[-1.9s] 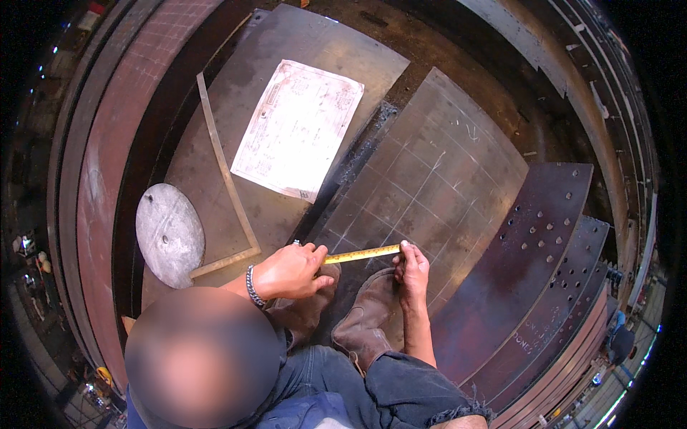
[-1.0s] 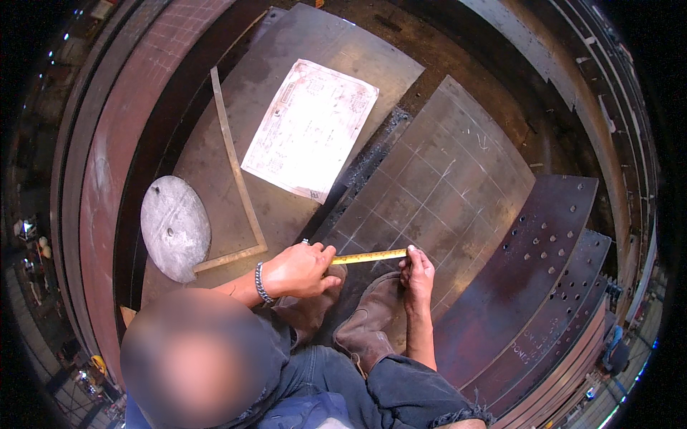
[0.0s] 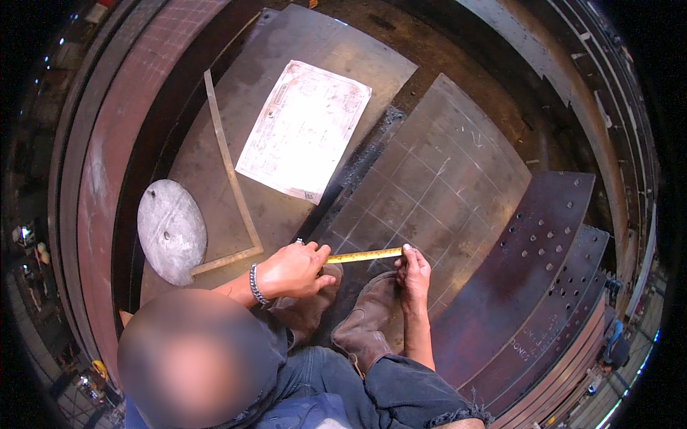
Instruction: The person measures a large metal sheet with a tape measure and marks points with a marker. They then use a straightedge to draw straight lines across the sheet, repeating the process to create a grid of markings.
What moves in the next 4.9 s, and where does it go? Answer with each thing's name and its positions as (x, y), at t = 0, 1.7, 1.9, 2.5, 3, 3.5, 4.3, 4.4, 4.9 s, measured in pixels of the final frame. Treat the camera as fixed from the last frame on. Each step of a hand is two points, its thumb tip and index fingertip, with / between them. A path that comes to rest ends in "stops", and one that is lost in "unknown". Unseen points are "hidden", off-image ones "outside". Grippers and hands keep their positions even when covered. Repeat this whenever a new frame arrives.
yellow tape measure: (362, 255) (362, 254) (362, 255) (376, 235) (449, 180) (451, 162) stops
left hand: (332, 280)/(316, 260) (332, 278)/(315, 258) (332, 278)/(315, 259) (330, 245)/(305, 227) (374, 112)/(358, 108) (389, 102)/(374, 97) (409, 119)/(387, 111) (409, 118)/(388, 111) (406, 114)/(391, 110)
right hand: (408, 245)/(403, 253) (408, 245)/(402, 252) (408, 245)/(402, 252) (451, 240)/(445, 248) (510, 237)/(504, 240) (507, 215)/(499, 220) stops

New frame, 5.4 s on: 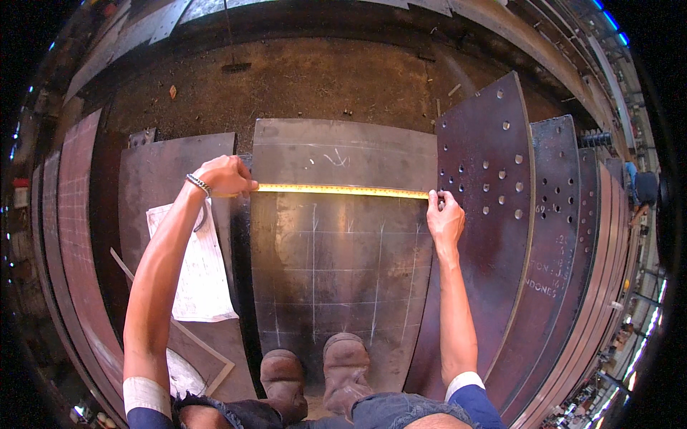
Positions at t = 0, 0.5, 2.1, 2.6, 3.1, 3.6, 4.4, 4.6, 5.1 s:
yellow tape measure: (333, 189) (328, 188) (319, 189) stops
white chalk marker: hidden (437, 199) hidden (449, 203) (435, 173) (389, 176) (360, 171) stops
right hand: (434, 191)/(438, 198) (449, 187)/(451, 187) (443, 200)/(444, 194) (456, 183)/(451, 177) (436, 169)/(428, 173) (397, 162)/(392, 170) (355, 165)/(359, 174) stops

